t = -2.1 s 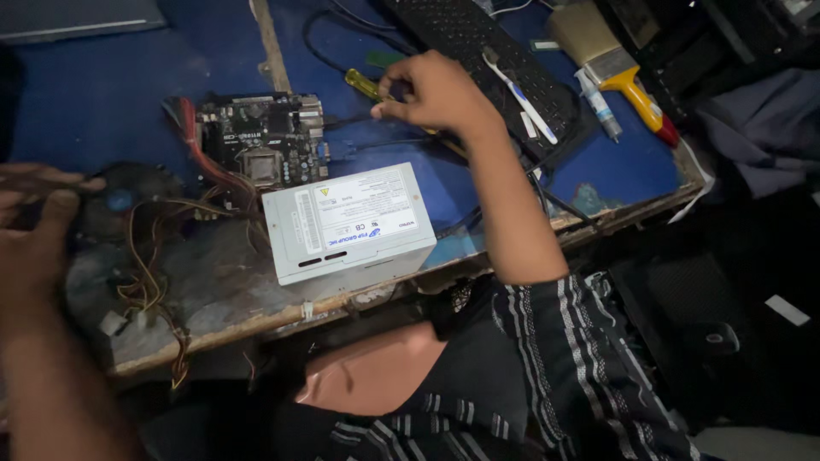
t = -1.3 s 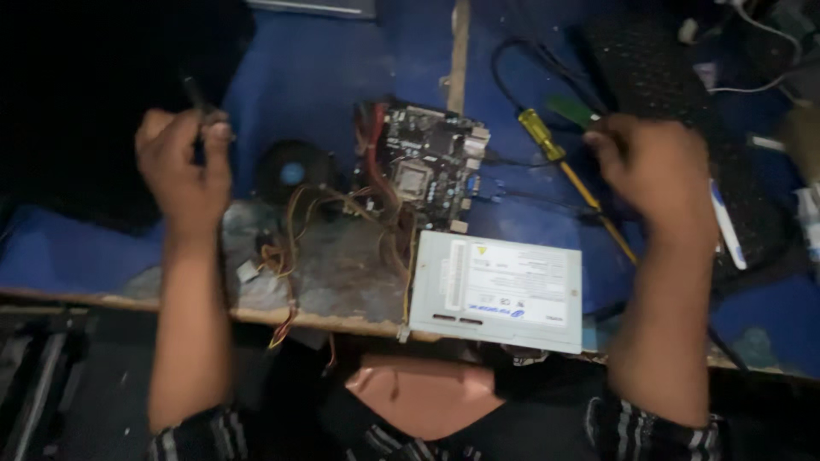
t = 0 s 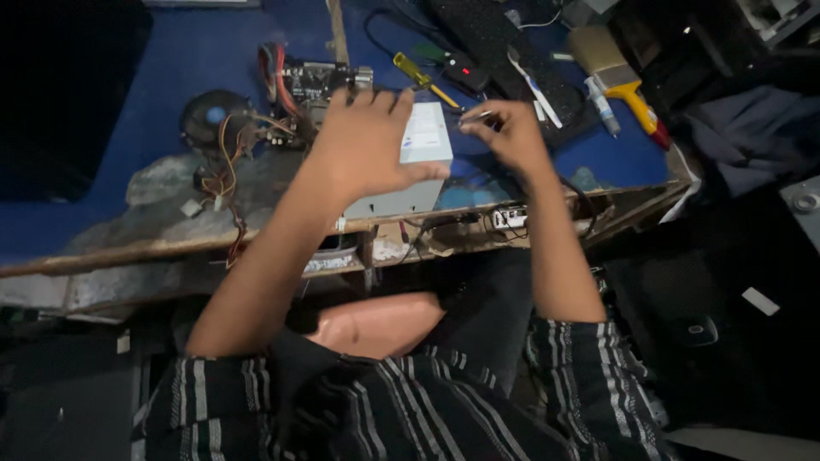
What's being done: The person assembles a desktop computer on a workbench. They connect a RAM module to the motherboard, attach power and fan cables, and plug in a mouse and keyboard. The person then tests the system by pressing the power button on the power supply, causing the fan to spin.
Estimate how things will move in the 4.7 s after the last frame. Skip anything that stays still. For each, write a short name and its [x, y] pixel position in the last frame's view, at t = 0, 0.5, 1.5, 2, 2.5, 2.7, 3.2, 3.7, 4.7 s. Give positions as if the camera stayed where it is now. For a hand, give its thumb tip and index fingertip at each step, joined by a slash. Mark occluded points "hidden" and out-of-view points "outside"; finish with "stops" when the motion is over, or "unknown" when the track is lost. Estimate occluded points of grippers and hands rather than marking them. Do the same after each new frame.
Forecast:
RAM module: [528, 93] [528, 93] [528, 93] [532, 94] [539, 96] [519, 76] [476, 90] [465, 83] [465, 83]
small white eraser: hidden [543, 149] [543, 149] [543, 149] [543, 149] [543, 149] [543, 149] [540, 151] [473, 146]
metal tweezers: [479, 118] [466, 160] [471, 139] stops
left hand: [441, 180]/[403, 92] [437, 187]/[402, 101] [442, 185]/[408, 87] [352, 143]/[334, 121] [497, 112]/[485, 85] [514, 99]/[479, 96] [477, 84]/[470, 105] [459, 68]/[448, 100] [457, 71]/[447, 88]
right hand: [464, 129]/[463, 118] [455, 192]/[460, 183] [526, 137]/[531, 131] [545, 120]/[549, 120] [574, 40]/[593, 43] [536, 56]/[552, 49] [559, 137]/[566, 137] [533, 155]/[559, 154] [463, 152]/[472, 134]

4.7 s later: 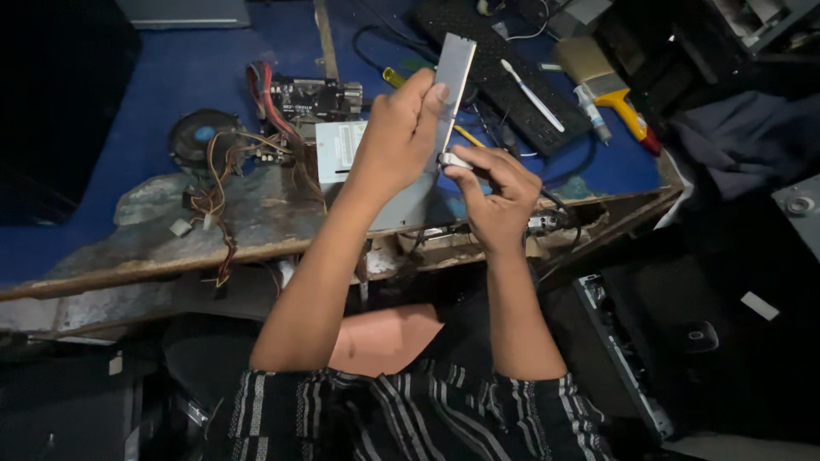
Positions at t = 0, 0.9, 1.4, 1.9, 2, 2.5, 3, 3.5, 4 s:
RAM module: [450, 96] [454, 99] [455, 102] [453, 102] [451, 102] [467, 90] [446, 101] [442, 109] [443, 111]
small white eraser: [455, 160] [443, 159] [504, 43] [450, 94] [455, 83] [492, 88] [461, 103] [460, 61] [459, 71]
left hand: [441, 85]/[432, 102] [443, 83]/[437, 104] [447, 87]/[439, 109] [447, 86]/[443, 103] [449, 89]/[441, 107] [455, 90]/[466, 80] [452, 102]/[437, 48] [442, 85]/[453, 79] [441, 83]/[449, 81]
right hand: [451, 164]/[458, 147] [451, 166]/[455, 154] [515, 54]/[524, 38] [473, 102]/[481, 86] [478, 90]/[486, 74] [510, 95]/[513, 81] [471, 107]/[478, 90] [479, 70]/[487, 56] [478, 83]/[485, 67]

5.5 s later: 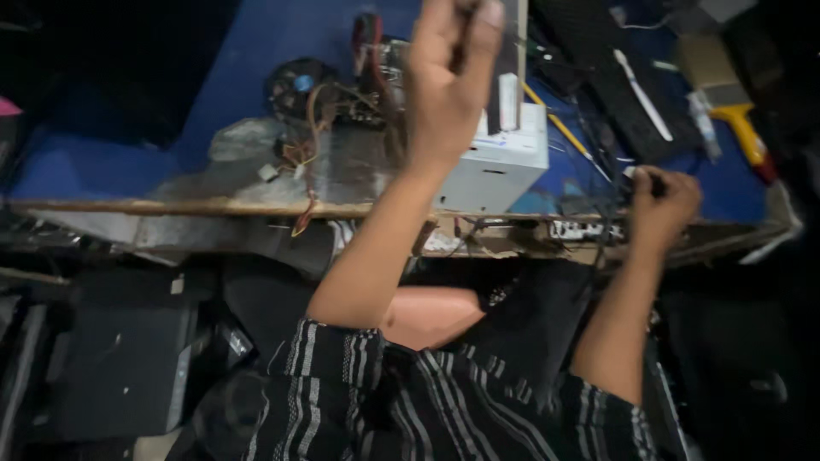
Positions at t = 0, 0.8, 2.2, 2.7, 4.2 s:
RAM module: [509, 58] [404, 32] [412, 29] [408, 22] [391, 100]
left hand: [489, 16]/[491, 11] [409, 38]/[404, 29] [353, 127]/[357, 98] [353, 129]/[352, 106] [361, 167]/[365, 134]
right hand: [637, 171]/[647, 172] [422, 38]/outside [432, 38]/[414, 14] [416, 44]/[419, 53] [393, 67]/[393, 52]

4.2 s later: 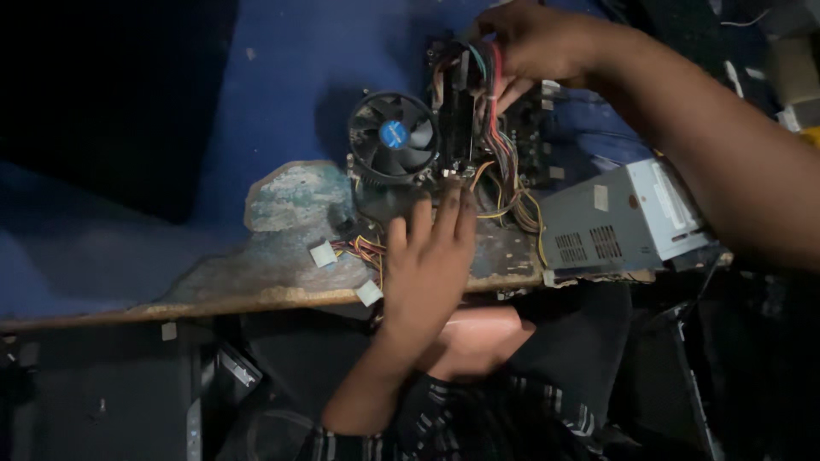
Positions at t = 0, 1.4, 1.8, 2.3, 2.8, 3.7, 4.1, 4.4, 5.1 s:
right hand: [478, 82]/[469, 55] [465, 98]/[476, 81] [477, 104]/[474, 60] [483, 98]/[503, 62] [478, 99]/[485, 59] [473, 85]/[473, 49] [469, 85]/[477, 53] [482, 90]/[480, 44] [491, 99]/[491, 51]

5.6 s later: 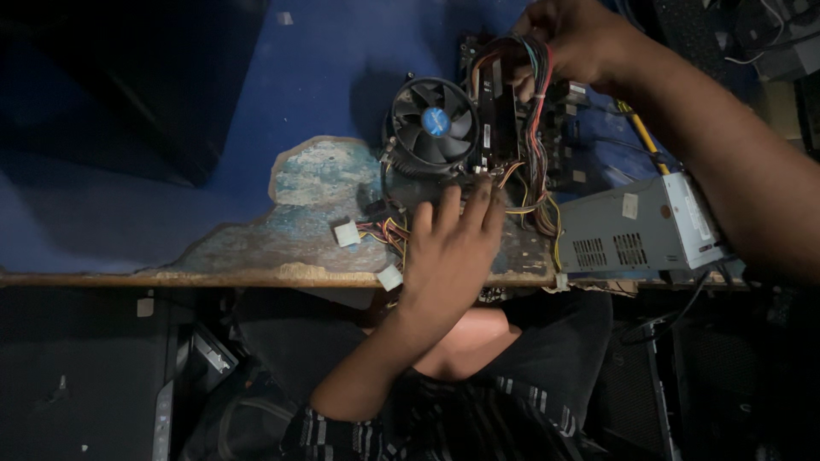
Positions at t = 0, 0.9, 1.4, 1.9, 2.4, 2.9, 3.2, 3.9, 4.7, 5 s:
RAM module: [505, 113] [504, 115] [510, 110] [497, 118] [497, 119] [494, 121] [490, 121] [490, 119] [481, 119] [475, 106]
left hand: [484, 224]/[490, 186] [482, 223]/[492, 184] [482, 225]/[490, 185] [481, 227]/[490, 187] [480, 224]/[489, 186] [479, 225]/[489, 185] [481, 228]/[490, 186] [488, 222]/[494, 183] [477, 139]/[477, 101] [472, 134]/[461, 93]
right hand: [511, 78]/[514, 52] [509, 86]/[493, 56] [521, 64]/[504, 41] [504, 70]/[490, 52] [504, 72]/[491, 50] [501, 78]/[489, 53] [505, 82]/[483, 53] [498, 81]/[506, 51] [567, 17]/outside [681, 115]/[679, 77]

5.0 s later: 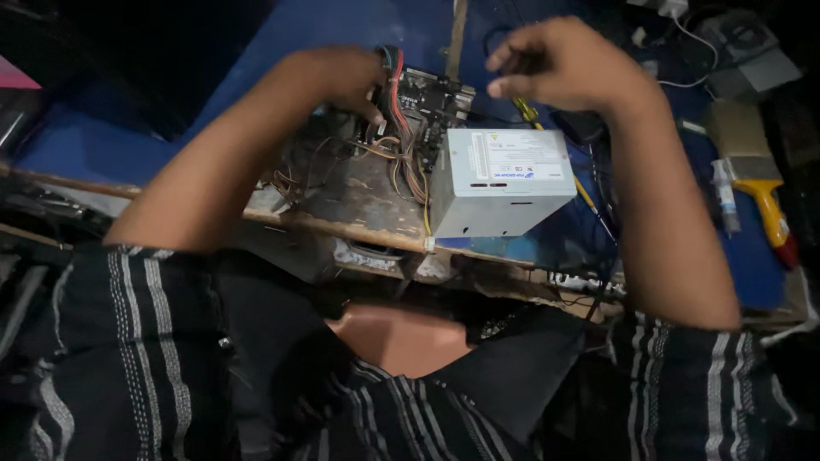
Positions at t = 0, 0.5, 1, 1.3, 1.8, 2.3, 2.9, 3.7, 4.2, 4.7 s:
left hand: [375, 128]/[375, 101] [362, 135]/[371, 101] [359, 137]/[365, 104] [381, 116]/[374, 99] [379, 101]/[375, 96] [384, 93]/[374, 91] [379, 91]/[374, 83] [388, 76]/[396, 70] [366, 129]/[365, 111] [356, 177]/[363, 153]
right hand: [497, 95]/[498, 69] [494, 81]/[493, 67] [489, 87]/[491, 77] [495, 88]/[497, 82] [493, 87]/[496, 81] [491, 89]/[496, 84] [492, 92]/[496, 84] [416, 98]/[432, 72] [416, 89]/[419, 29] [398, 96]/[397, 87]

